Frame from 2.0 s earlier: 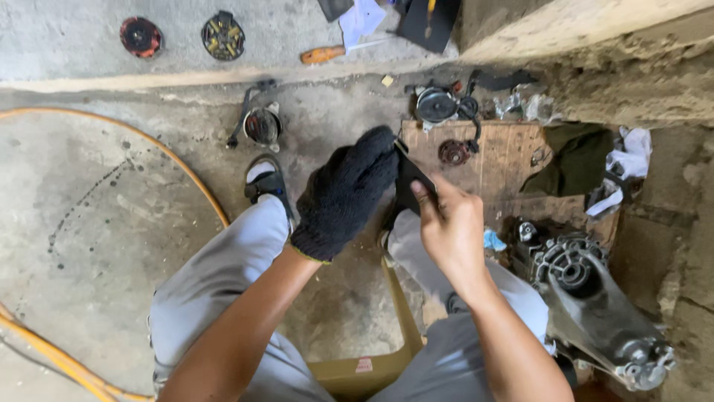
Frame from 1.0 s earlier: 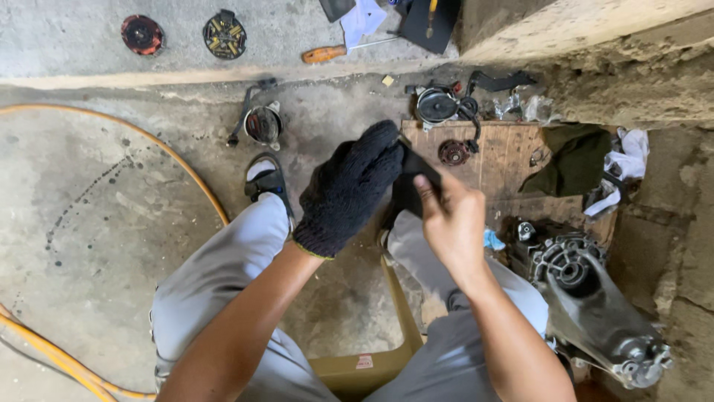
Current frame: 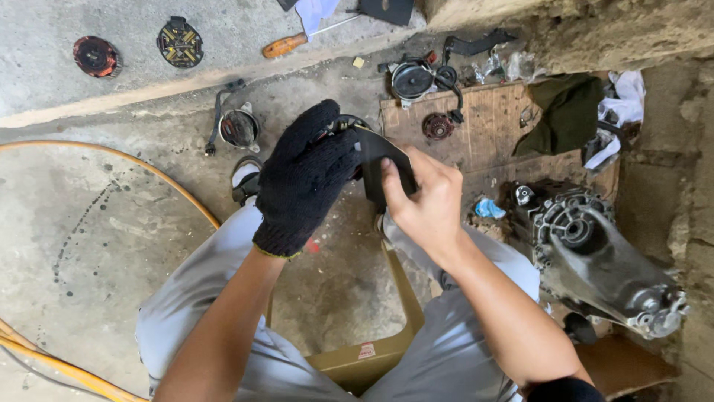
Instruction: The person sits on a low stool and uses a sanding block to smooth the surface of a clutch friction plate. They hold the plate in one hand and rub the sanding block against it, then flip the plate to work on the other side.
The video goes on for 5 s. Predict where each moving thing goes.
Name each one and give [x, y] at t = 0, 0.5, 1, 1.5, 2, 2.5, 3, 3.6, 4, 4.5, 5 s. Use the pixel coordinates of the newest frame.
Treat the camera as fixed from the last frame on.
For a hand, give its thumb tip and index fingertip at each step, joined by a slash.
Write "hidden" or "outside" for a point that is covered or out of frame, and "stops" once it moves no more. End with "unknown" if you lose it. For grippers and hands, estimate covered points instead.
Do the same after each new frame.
round black plate with brass fittings: [349, 130] [411, 130] [407, 131] [398, 144] [389, 151] [392, 152] [387, 149] stops
dark sandpaper sheet: [383, 168] [430, 167] [426, 162] [418, 167] [409, 177] stops
left hand: [342, 169]/[343, 141] [404, 158]/[409, 140] [399, 160]/[403, 141] [394, 168]/[396, 150] [386, 174]/[386, 155] [387, 175]/[387, 157] [383, 171]/[383, 153] stops
right hand: [386, 165]/[388, 159] [434, 158]/[429, 146] [430, 158]/[429, 145] [423, 168]/[424, 155] [416, 177]/[414, 164] [415, 179]/[414, 165] [411, 176]/[409, 161] stops

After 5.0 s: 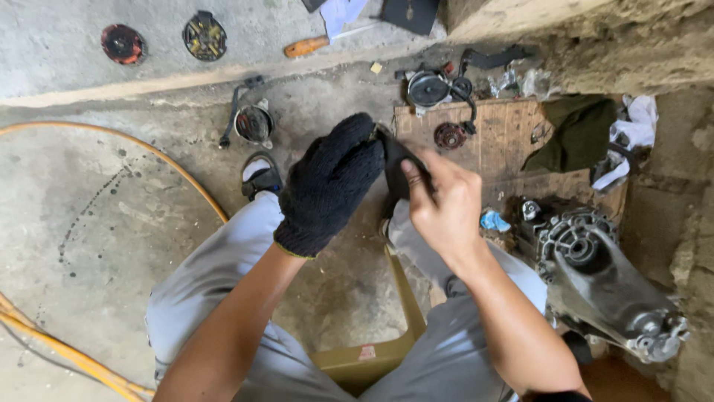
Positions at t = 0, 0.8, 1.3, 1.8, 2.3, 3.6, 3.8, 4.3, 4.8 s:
round black plate with brass fittings: [378, 133] [374, 138] [377, 159] [360, 154] [363, 150] [328, 82] [319, 86] [300, 93] [312, 89]
dark sandpaper sheet: [400, 170] [394, 175] [428, 132] [403, 165] [408, 158] [392, 130] [413, 107] [393, 136] [388, 134]
left hand: [369, 163]/[368, 137] [365, 168]/[367, 143] [366, 165]/[364, 145] [355, 160]/[354, 134] [357, 150]/[353, 125] [317, 96]/[325, 95] [295, 81]/[303, 80] [285, 86]/[296, 78] [297, 87]/[310, 79]
right hand: [407, 167]/[408, 152] [400, 174]/[398, 158] [428, 115]/[431, 107] [400, 144]/[389, 135] [413, 145]/[399, 137] [396, 113]/[394, 107] [409, 104]/[411, 87] [406, 91]/[401, 95] [401, 100]/[393, 99]

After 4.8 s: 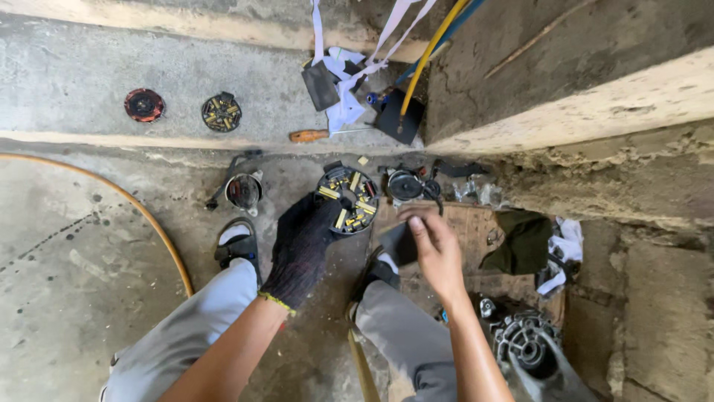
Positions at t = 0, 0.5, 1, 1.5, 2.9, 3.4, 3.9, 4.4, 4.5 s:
round black plate with brass fittings: [347, 200] [381, 225] [389, 227] [388, 224] [354, 254] [358, 255] [362, 256] stops
dark sandpaper sheet: [400, 242] [465, 255] [470, 254] [466, 259] [387, 274] [389, 270] [394, 270] stops
left hand: [336, 198]/[345, 191] [373, 221]/[379, 205] [376, 230]/[375, 195] [376, 223]/[379, 192] [360, 221]/[361, 206] [359, 223]/[360, 215] [362, 222]/[364, 214] stops
right hand: [415, 218]/[407, 214] [391, 246]/[398, 234] [395, 245]/[400, 232] [385, 239]/[391, 227] [362, 252]/[365, 238] [362, 254]/[366, 240] [365, 255]/[370, 240] [368, 254]/[372, 241] [371, 256]/[372, 243]

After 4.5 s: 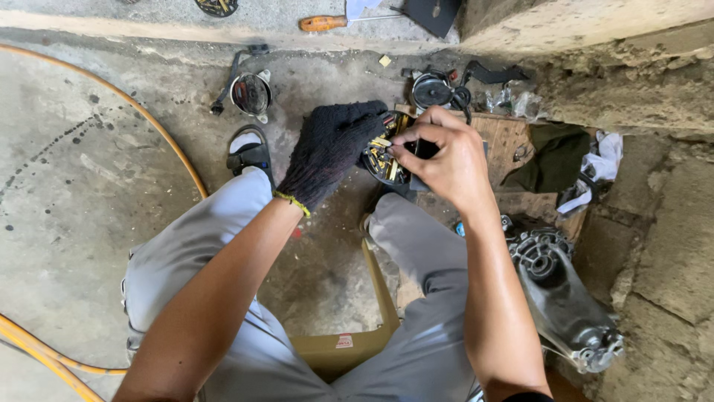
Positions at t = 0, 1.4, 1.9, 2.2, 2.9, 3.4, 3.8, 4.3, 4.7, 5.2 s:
round black plate with brass fittings: [392, 148] [389, 149] [390, 144] [390, 124] [407, 116] [416, 121] [422, 129] [418, 133] [419, 135] [423, 139]
dark sandpaper sheet: [424, 171] [423, 171] [426, 172] [428, 145] [457, 175] [466, 141] [516, 125] [510, 127] [515, 133] [522, 141]
left hand: [392, 106]/[396, 97] [393, 105]/[394, 101] [397, 102]/[396, 92] [391, 95]/[387, 53] [380, 100]/[393, 73] [396, 107]/[404, 86] [400, 111]/[412, 100] [395, 109]/[407, 108] [395, 106]/[409, 106] [402, 112]/[413, 111]
right hand: [396, 152]/[398, 137] [392, 153]/[397, 138] [400, 152]/[404, 137] [403, 140]/[406, 123] [442, 108]/[424, 123] [424, 135]/[429, 115] [422, 137]/[428, 125] [418, 139]/[423, 127] [425, 140]/[427, 123] [423, 144]/[427, 130]

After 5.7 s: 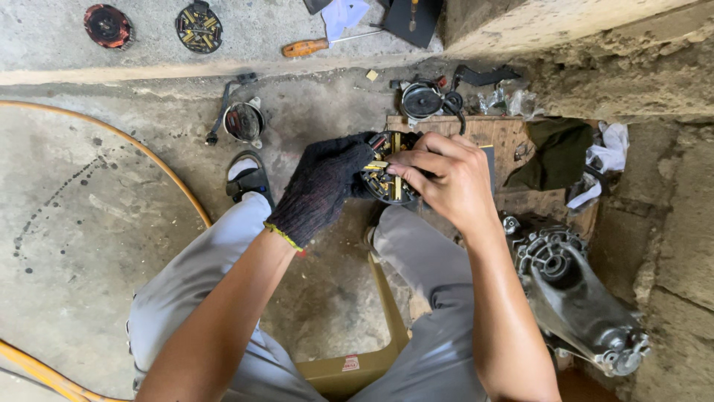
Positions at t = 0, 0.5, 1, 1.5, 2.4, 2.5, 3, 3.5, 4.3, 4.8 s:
round black plate with brass fittings: [394, 168] [394, 169] [392, 169] [396, 165] [403, 158] [404, 157] [406, 159] [402, 157] [403, 147] [407, 119]
dark sandpaper sheet: [489, 165] [488, 165] [487, 166] [494, 165] [497, 152] [498, 151] [503, 150] [502, 162] [455, 194] hidden
left hand: [368, 145]/[382, 140] [368, 147]/[382, 141] [365, 147]/[381, 143] [370, 148]/[383, 133] [373, 154]/[380, 126] [374, 154]/[381, 126] [374, 155]/[384, 126] [373, 151]/[378, 125] [366, 148]/[373, 113] [376, 158]/[362, 112]
right hand: [392, 171]/[393, 160] [394, 173]/[398, 162] [392, 173]/[394, 161] [395, 172]/[400, 161] [401, 165]/[410, 156] [402, 165]/[413, 158] [405, 169]/[418, 166] [397, 164]/[404, 157] [445, 143]/[446, 149] [425, 132]/[429, 150]

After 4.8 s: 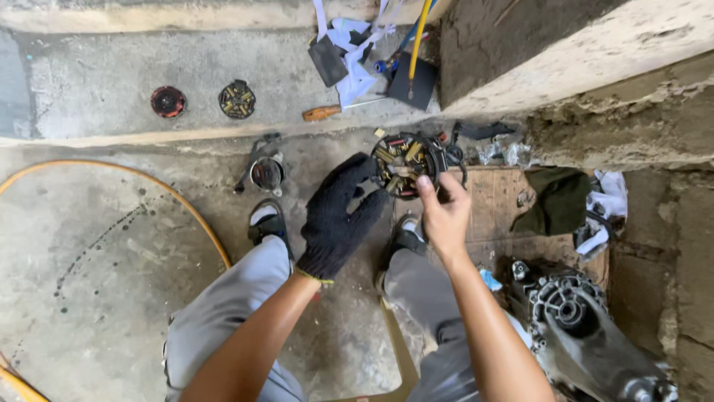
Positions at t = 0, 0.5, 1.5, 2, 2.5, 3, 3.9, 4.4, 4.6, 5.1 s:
round black plate with brass fittings: [404, 166] [385, 181] [397, 188] [403, 188] [398, 190] stops
left hand: [380, 195]/[368, 161] [371, 197]/[361, 174] [370, 198]/[369, 179] [377, 203]/[375, 181] [379, 199]/[374, 180] [374, 205]/[373, 182] [379, 204]/[375, 185] [378, 208]/[373, 184] [380, 213]/[375, 187] [382, 213]/[376, 189]
right hand: [420, 176]/[424, 191] [397, 200]/[401, 194] [407, 208]/[411, 196] [413, 208]/[417, 196] [408, 211]/[413, 197] stops

